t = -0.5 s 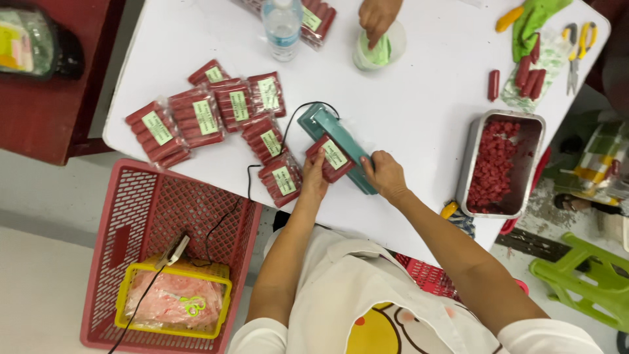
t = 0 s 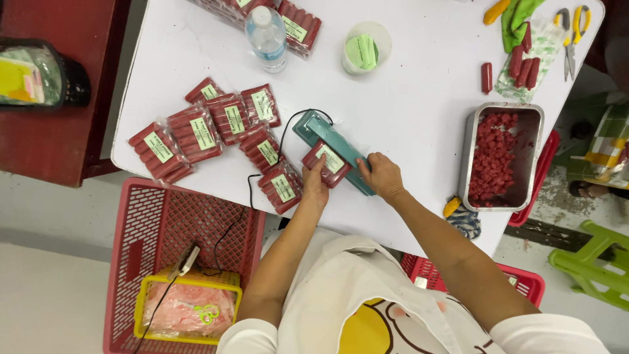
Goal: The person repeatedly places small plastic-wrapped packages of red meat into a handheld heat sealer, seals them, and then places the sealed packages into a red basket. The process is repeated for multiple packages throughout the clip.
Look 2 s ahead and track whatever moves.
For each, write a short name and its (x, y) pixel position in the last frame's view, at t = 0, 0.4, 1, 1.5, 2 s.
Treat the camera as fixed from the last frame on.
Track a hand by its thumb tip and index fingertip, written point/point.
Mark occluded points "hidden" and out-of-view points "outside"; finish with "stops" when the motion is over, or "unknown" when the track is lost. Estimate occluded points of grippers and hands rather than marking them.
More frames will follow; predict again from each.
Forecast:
labeled pack of red sausages: (327, 163) (328, 174) (281, 187) (288, 189) (269, 192)
labeled pack of red sausages: (262, 150) (262, 150) (262, 150) (265, 152) (303, 161)
left hand: (325, 152)/(313, 158) (323, 170)/(316, 164) (289, 191)/(263, 187) (295, 191)/(268, 185) (294, 161)/(287, 146)
right hand: (358, 162)/(370, 167) (366, 162)/(371, 160) (290, 187)/(297, 165) (263, 155)/(279, 144) (306, 172)/(314, 155)

